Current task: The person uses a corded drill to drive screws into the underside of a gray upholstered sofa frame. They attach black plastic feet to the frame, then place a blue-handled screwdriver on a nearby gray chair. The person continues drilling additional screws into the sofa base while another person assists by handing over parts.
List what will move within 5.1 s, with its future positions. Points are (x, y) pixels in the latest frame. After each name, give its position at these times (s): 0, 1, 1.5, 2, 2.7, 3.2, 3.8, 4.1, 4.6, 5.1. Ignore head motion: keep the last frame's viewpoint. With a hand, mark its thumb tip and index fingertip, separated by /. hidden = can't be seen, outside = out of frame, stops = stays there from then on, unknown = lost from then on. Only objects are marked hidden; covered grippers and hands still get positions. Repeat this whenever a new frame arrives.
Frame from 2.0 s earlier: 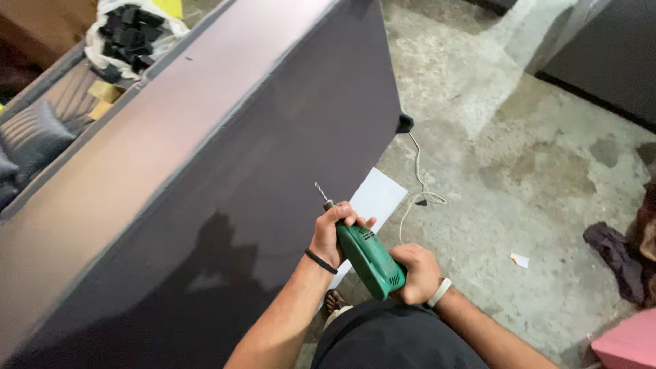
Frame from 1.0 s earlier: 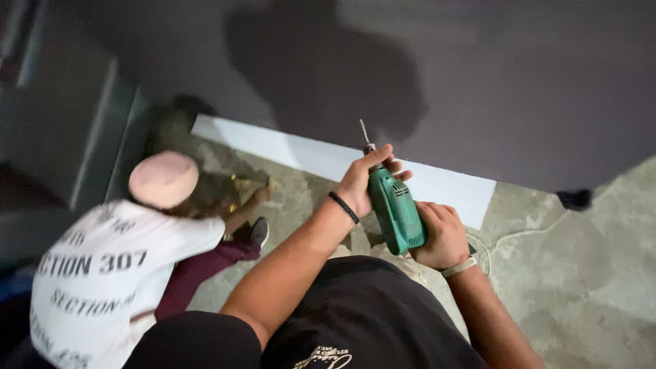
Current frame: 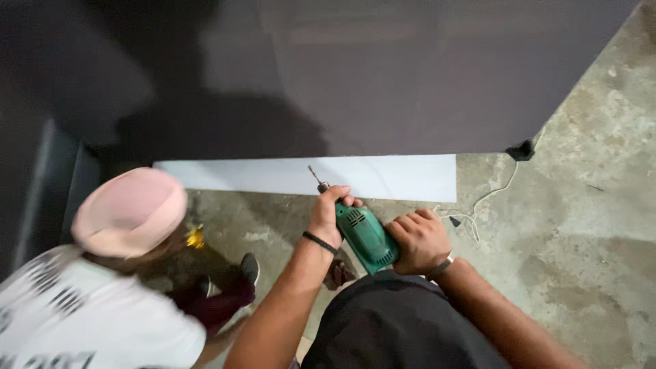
green corded drill: (363, 236) (366, 187) (343, 126) (326, 91) (292, 48) (276, 46) (273, 26) (277, 27) (288, 10) (291, 5)
left hand: (346, 187)/(342, 195) (338, 139)/(339, 153) (319, 75)/(318, 86) (318, 32)/(312, 44) outside/(273, 9) (274, 6)/(268, 10) outside outside outside/(270, 11) (267, 52)/(269, 6)
right hand: (400, 250)/(391, 230) (391, 193)/(382, 178) (371, 148)/(357, 118) (345, 119)/(342, 87) (312, 71)/(309, 44) (299, 58)/(296, 35) (289, 54)/(292, 21) (291, 53)/(295, 28) (303, 40)/(306, 16) (307, 29)/(314, 12)

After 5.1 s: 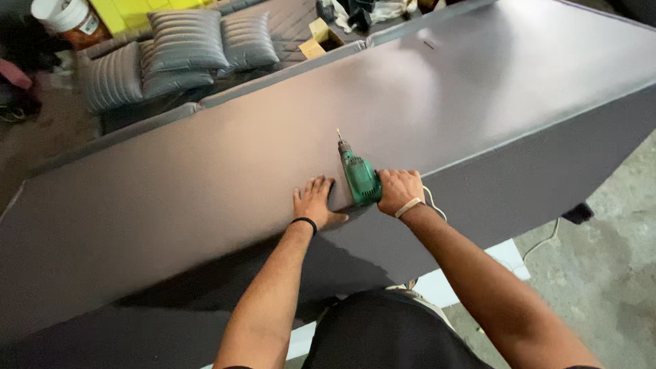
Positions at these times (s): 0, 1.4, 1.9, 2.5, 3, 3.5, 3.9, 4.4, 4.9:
green corded drill: (360, 177) (371, 168) (410, 173) (417, 192) (429, 186) (428, 195) (428, 199) (431, 202) (434, 207)
black plastic sofa foot: hidden hidden (336, 47) (312, 92) (357, 164) (363, 153) (342, 162) stops
left hand: (347, 221)/(330, 178) (343, 220)/(328, 185) (348, 135)/(325, 122) (301, 104)/(307, 104) (324, 167)/(339, 177) (354, 155)/(341, 140) (333, 148)/(322, 144) (310, 108)/(310, 109) (311, 96)/(310, 98)
right hand: (385, 195)/(383, 177) (391, 194)/(386, 172) (421, 206)/(424, 182) (427, 221)/(429, 195) (428, 219)/(435, 198) (430, 229)/(435, 208) (429, 232)/(434, 212) (433, 235)/(436, 215) (434, 239)/(438, 219)

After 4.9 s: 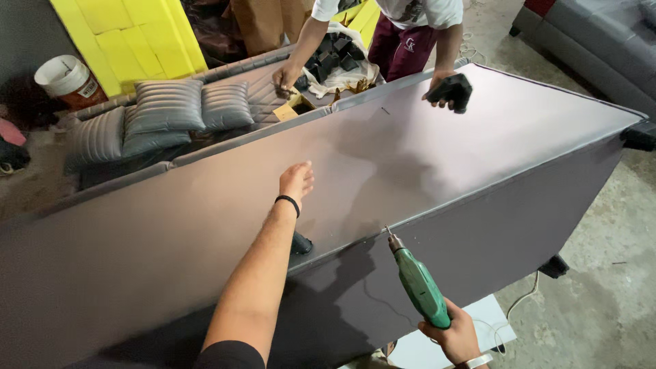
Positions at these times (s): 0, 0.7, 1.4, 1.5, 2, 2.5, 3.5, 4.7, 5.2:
green corded drill: (421, 288) (429, 293) (449, 281) (454, 281) (438, 285) (440, 292) (434, 300) (432, 304) (397, 248)
bunch of black screws: hidden (284, 166) (241, 270) (247, 278) (264, 270) (248, 254) stops
long black screw: hidden hidden hidden hidden hidden (263, 246) (328, 217) (343, 220) (352, 203)
left hand: (308, 164)/(307, 165) (266, 156)/(278, 154) (251, 258)/(253, 260) (250, 271)/(252, 268) (268, 263)/(266, 259) (260, 248)/(260, 247) (326, 219)/(330, 216) (349, 226)/(347, 219) (339, 219)/(352, 202)
right hand: (420, 325)/(425, 302) (431, 330)/(435, 308) (445, 322)/(450, 312) (449, 320)/(455, 310) (437, 327)/(441, 317) (441, 335)/(443, 325) (432, 344)/(438, 335) (427, 346)/(433, 333) (394, 284)/(399, 271)

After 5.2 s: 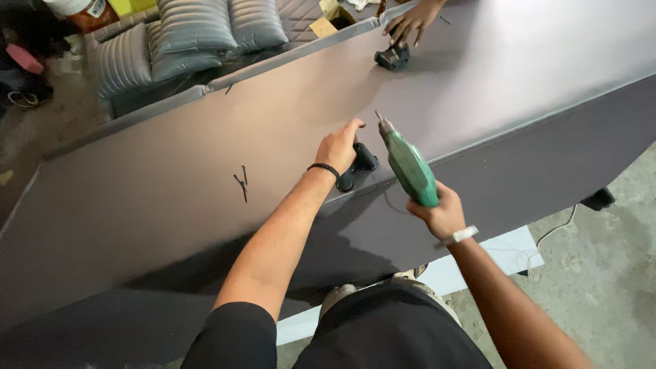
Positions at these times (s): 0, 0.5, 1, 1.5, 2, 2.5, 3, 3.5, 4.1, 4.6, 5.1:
green corded drill: (411, 169) (374, 124) (365, 130) (380, 131) (376, 134) (378, 137) (381, 141) (401, 146) (441, 167) (426, 201) (432, 222)
black plastic sofa foot: (359, 165) (359, 165) (359, 165) (359, 165) (359, 165) (359, 165) (359, 165) (366, 169) (357, 168) (366, 138) (379, 139)
long black screw: (361, 126) (361, 144) hidden hidden hidden hidden hidden hidden hidden hidden hidden
long black screw: (239, 181) (239, 181) (239, 181) (248, 182) (304, 168) (356, 165) (370, 176) hidden hidden hidden hidden
left hand: (348, 144)/(361, 124) (361, 148)/(360, 143) (326, 160)/(321, 145) (256, 182)/(250, 181) (317, 169)/(315, 161) (350, 162)/(345, 159) (356, 176)/(355, 172) (361, 181)/(349, 171) (351, 177)/(340, 159) (358, 152)/(356, 124) (361, 143)/(371, 126)
right hand: (409, 205)/(413, 193) (372, 160)/(378, 143) (368, 166)/(378, 148) (383, 168)/(394, 148) (381, 170)/(390, 152) (385, 174)/(392, 155) (384, 176)/(392, 156) (399, 183)/(407, 162) (405, 183)/(429, 180) (397, 224)/(417, 216) (408, 253)/(414, 248)

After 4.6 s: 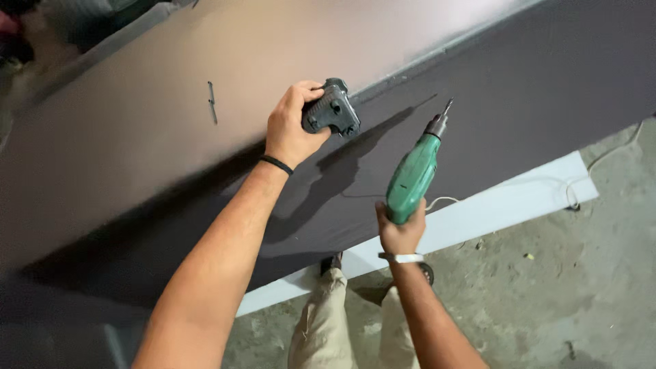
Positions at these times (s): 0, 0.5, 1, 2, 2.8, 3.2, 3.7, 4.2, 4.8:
green corded drill: (413, 176) (418, 201) (412, 244) (411, 234) (408, 230) (398, 233) (397, 228) (390, 222) (388, 222)
black plastic sofa foot: (331, 110) (344, 110) (338, 100) (331, 101) (337, 116) (337, 120) (341, 122) stops
left hand: (326, 125)/(316, 94) (328, 115)/(332, 96) (316, 105)/(325, 81) (308, 111)/(315, 86) (316, 122)/(323, 101) (316, 130)/(325, 108) (320, 131)/(328, 110) (323, 132)/(330, 111) (323, 136)/(331, 114)
right hand: (380, 203)/(403, 193) (388, 235)/(396, 228) (395, 290)/(397, 259) (398, 288)/(399, 248) (407, 271)/(402, 254) (401, 274)/(405, 257) (397, 268)/(399, 255) (398, 261)/(397, 245) (397, 261)/(394, 243)

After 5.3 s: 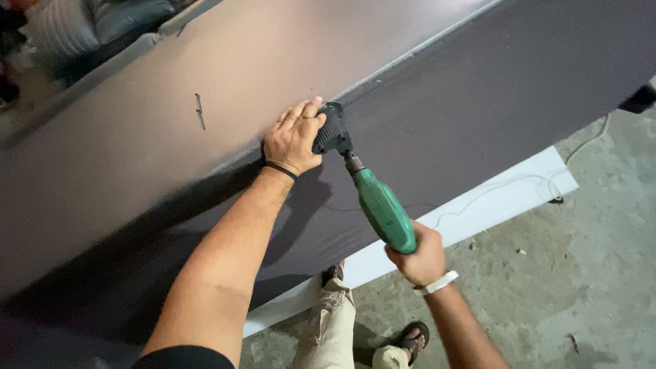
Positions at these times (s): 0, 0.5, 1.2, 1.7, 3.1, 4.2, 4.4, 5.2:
green corded drill: (384, 209) (400, 227) (400, 223) (400, 225) (390, 215) (385, 208) (387, 207) (377, 215)
black plastic sofa foot: (332, 129) (334, 117) (344, 116) (348, 118) (348, 122) (347, 124) (348, 125) (341, 137)
left hand: (315, 139)/(321, 115) (309, 135)/(319, 96) (316, 137)/(325, 93) (321, 137)/(329, 93) (312, 138)/(332, 106) (314, 139)/(332, 107) (315, 139)/(333, 107) (313, 152)/(325, 116)
right hand: (392, 250)/(393, 228) (402, 272)/(395, 254) (399, 266)/(397, 247) (396, 268)/(396, 249) (395, 255)/(397, 239) (393, 245)/(397, 235) (392, 247)/(397, 238) (374, 255)/(380, 243)

